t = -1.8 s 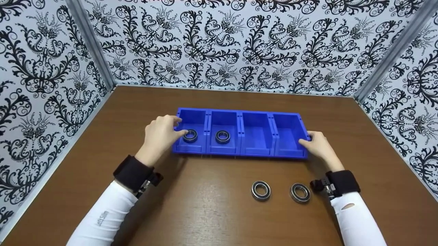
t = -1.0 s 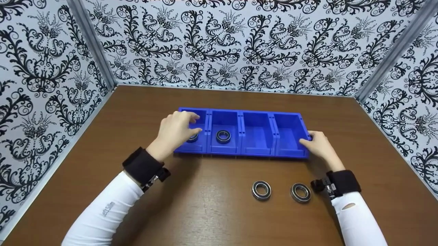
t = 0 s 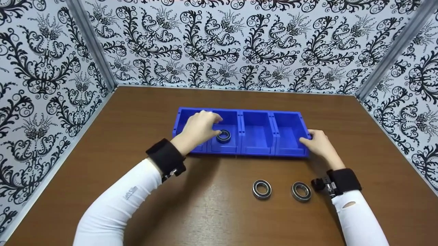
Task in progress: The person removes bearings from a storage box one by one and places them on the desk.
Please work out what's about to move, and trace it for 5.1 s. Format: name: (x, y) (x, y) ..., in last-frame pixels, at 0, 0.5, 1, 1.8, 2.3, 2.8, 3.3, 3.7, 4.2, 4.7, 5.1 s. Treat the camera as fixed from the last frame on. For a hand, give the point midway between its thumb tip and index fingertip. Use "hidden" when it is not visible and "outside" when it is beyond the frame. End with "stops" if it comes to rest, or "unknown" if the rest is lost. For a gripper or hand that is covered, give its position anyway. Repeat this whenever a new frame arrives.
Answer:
left hand: (223, 128) (228, 130) (231, 131) (233, 137) stops

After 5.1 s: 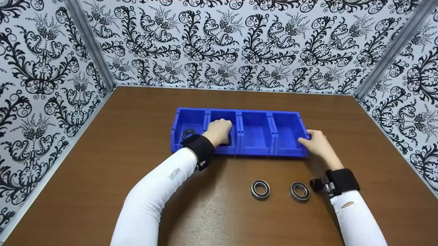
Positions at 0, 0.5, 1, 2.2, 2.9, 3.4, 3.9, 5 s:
black and silver ball bearing: hidden (227, 137) (228, 137) hidden (230, 123) (230, 122) (230, 123) (229, 127)
left hand: (228, 138) (228, 137) (230, 137) (229, 133) (229, 127) (230, 126) (230, 127) (228, 132)

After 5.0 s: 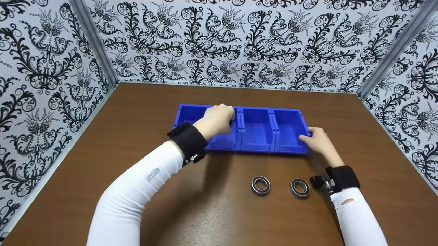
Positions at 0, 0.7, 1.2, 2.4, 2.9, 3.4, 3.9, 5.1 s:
black and silver ball bearing: (230, 124) (230, 128) (229, 133) (228, 144) (227, 148) (225, 154) (225, 160) (225, 174)
left hand: (229, 128) (229, 134) (228, 139) (230, 150) (228, 156) (226, 161) (227, 168) (229, 181)

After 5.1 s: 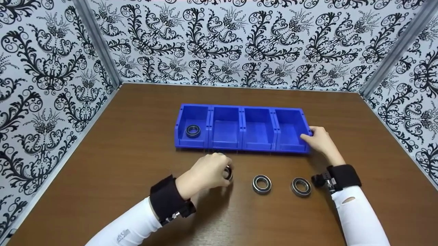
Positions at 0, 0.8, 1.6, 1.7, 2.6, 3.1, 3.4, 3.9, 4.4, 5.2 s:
black and silver ball bearing: (227, 172) (227, 180) (227, 182) (227, 182) (227, 182) (227, 182) (227, 182) (227, 182) (228, 181) (224, 182)

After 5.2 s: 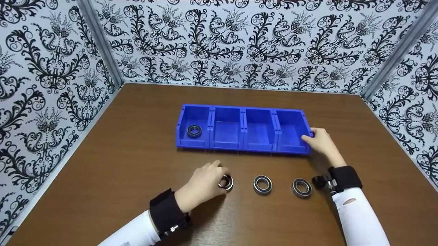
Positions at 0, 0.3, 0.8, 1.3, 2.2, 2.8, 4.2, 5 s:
left hand: (228, 187) (225, 181) (217, 162) (211, 152) (208, 141) (204, 134) (202, 127) (203, 129)

